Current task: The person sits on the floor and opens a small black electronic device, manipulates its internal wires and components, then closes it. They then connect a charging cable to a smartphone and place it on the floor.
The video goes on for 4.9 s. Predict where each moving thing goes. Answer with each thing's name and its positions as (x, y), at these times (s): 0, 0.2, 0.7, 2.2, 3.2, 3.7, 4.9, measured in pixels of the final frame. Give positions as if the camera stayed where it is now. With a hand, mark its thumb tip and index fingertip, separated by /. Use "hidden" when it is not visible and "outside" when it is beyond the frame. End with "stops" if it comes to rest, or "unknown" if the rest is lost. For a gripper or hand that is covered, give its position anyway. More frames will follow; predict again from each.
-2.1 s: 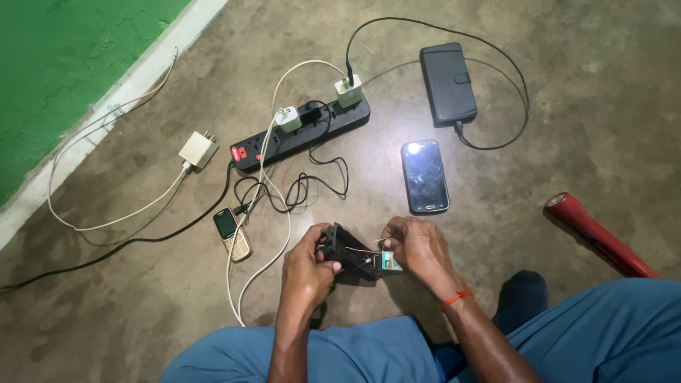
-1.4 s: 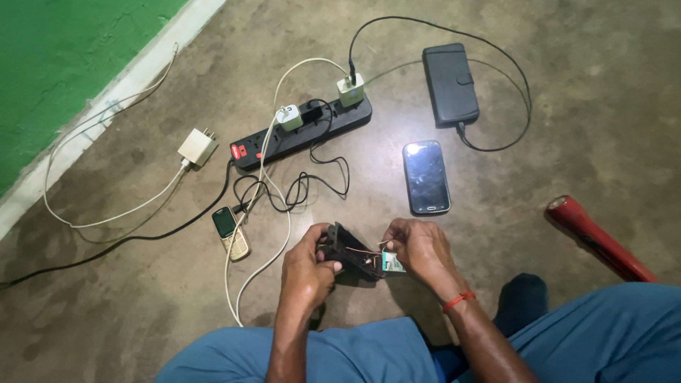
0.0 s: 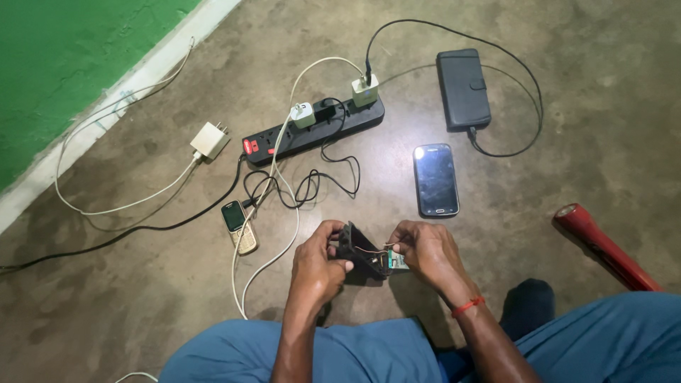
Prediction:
small screwdriver: (390, 246) (390, 245) (390, 246) (388, 240) (382, 244) (375, 243) (433, 268)
left hand: (348, 264)/(343, 228) (347, 264)/(343, 228) (348, 262)/(342, 227) (346, 263)/(342, 230) (348, 260)/(343, 225) (343, 252)/(336, 215) (350, 246)/(337, 215)
right hand: (396, 245)/(395, 242) (395, 245)/(394, 242) (395, 246)/(395, 242) (394, 241)/(395, 242) (386, 244)/(388, 242) (388, 248)/(383, 234) (436, 263)/(448, 252)

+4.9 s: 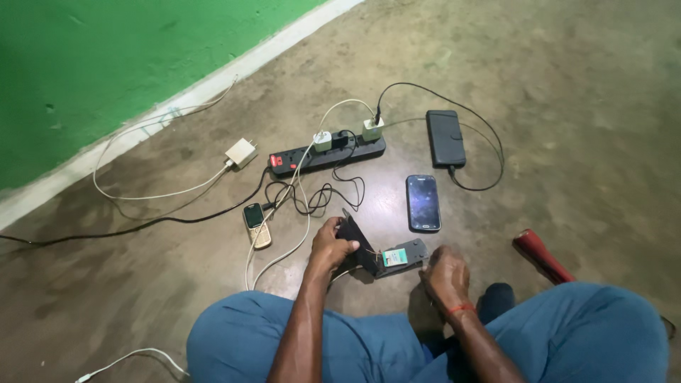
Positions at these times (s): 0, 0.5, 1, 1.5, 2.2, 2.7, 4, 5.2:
small black electronic device: (363, 249) (363, 251) (363, 251) (364, 245) (363, 242) (367, 234) (371, 223) (373, 221)
white charging cable: (279, 261) (279, 261) (279, 261) (279, 261) (279, 261) (279, 261) (311, 287) (308, 285)
left hand: (356, 245)/(345, 221) (354, 248)/(347, 223) (356, 248)/(348, 223) (357, 250)/(347, 223) (358, 251)/(349, 223) (354, 254)/(353, 246) (359, 254)/(359, 250) (359, 251)/(361, 247)
right hand: (424, 265)/(434, 255) (419, 267)/(435, 254) (429, 263)/(438, 248) (374, 276)/(381, 227) (373, 273)/(369, 223) (373, 265)/(376, 220) (373, 249)/(378, 214) (375, 244)/(383, 214)

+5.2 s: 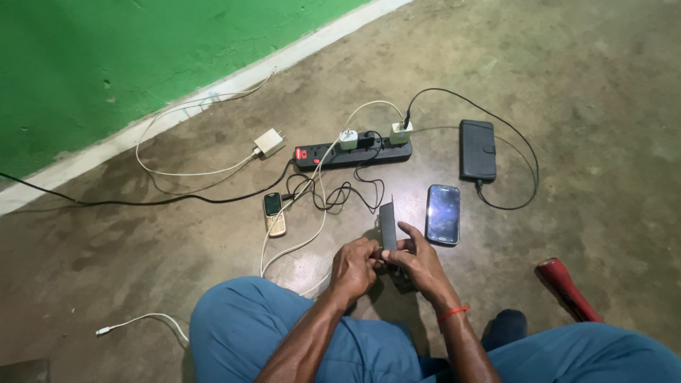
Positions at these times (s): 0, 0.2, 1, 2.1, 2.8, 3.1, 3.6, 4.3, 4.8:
small black electronic device: (388, 231) (389, 231) (388, 234) (403, 229) (351, 251) (354, 250) (362, 258) stops
dark blue smartphone: (443, 215) (443, 215) (443, 215) (443, 215) (443, 215) (443, 215) (440, 210) (434, 204) (439, 199)
white charging cable: (316, 285) (316, 286) (316, 286) (359, 251) (342, 223) (349, 209) (373, 208) (389, 215) (391, 212)
left hand: (371, 259)/(374, 255) (371, 259)/(373, 256) (370, 263)/(374, 260) (358, 251)/(358, 250) (340, 224)/(338, 222) (348, 211)/(348, 205) (373, 215)/(373, 209) (391, 220)/(389, 216) (395, 218)/(393, 213)
right hand: (388, 254)/(401, 224) (388, 253)/(402, 223) (387, 251)/(399, 229) (402, 249)/(413, 224) (364, 282)/(378, 243) (363, 284)/(380, 245) (437, 223)/(450, 208) (414, 229)/(441, 204) (439, 206)/(453, 196)

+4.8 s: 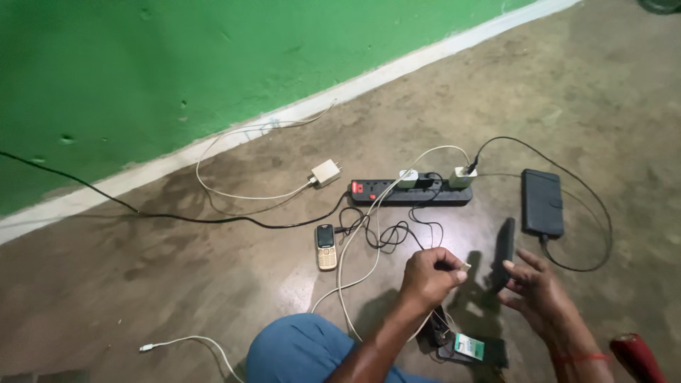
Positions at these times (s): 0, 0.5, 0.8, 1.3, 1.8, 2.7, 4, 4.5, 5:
dark blue smartphone: (503, 255) (457, 242) (452, 238) (431, 218) (433, 225) (397, 206) (391, 217) (390, 213) (389, 207)
white charging cable: (464, 268) (449, 271) (430, 265) (432, 250) (470, 265) (431, 257) (420, 244) stops
left hand: (465, 274)/(461, 269) (452, 267)/(449, 253) (433, 253)/(428, 240) (430, 244)/(424, 239) (419, 225)/(397, 184) (359, 198)/(389, 179) (354, 213)/(397, 203) (352, 210)/(385, 196) (355, 202)/(372, 186)
right hand: (507, 264)/(518, 254) (446, 282)/(481, 236) (459, 270)/(479, 238) (436, 253)/(440, 233) (469, 271)/(463, 261) (436, 263)/(427, 265) (426, 239)/(411, 251) (432, 243)/(415, 254) (434, 244)/(419, 256)

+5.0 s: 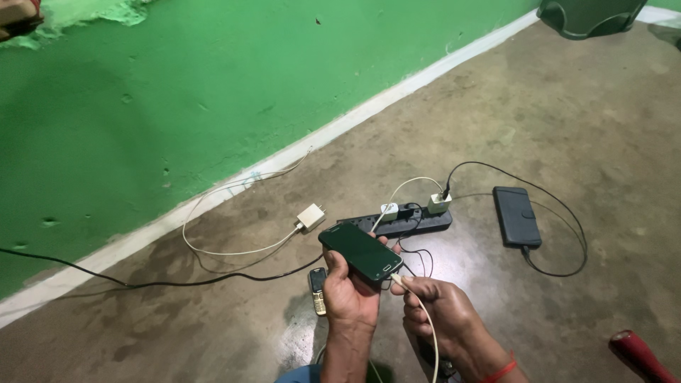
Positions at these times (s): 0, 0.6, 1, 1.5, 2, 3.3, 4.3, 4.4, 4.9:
dark blue smartphone: (361, 251) (360, 253) (359, 262) (357, 265) (355, 264) (359, 252) stops
white charging cable: (401, 284) (404, 283) (394, 281) (389, 274) (390, 275) (404, 280) stops
left hand: (328, 250)/(343, 232) (329, 249)/(348, 238) (324, 254)/(349, 252) (326, 255)/(346, 255) (327, 252)/(345, 252) (345, 251)/(325, 220) (337, 251)/(322, 219) stops
right hand: (411, 278)/(399, 293) (411, 285)/(401, 291) (397, 284)/(398, 294) (392, 273)/(397, 274) (394, 276)/(399, 278) (404, 282)/(410, 283) stops

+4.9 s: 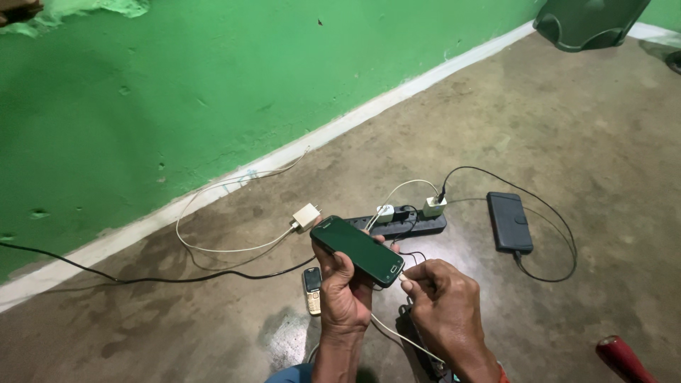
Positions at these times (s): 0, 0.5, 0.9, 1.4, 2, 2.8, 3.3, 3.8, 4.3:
left hand: (339, 251)/(323, 217) (339, 253)/(323, 218) (334, 252)/(319, 219) (334, 252)/(322, 218) (339, 254)/(323, 218) (333, 254)/(318, 217) (331, 252)/(316, 216) (317, 251)/(327, 225) (318, 250)/(327, 223)

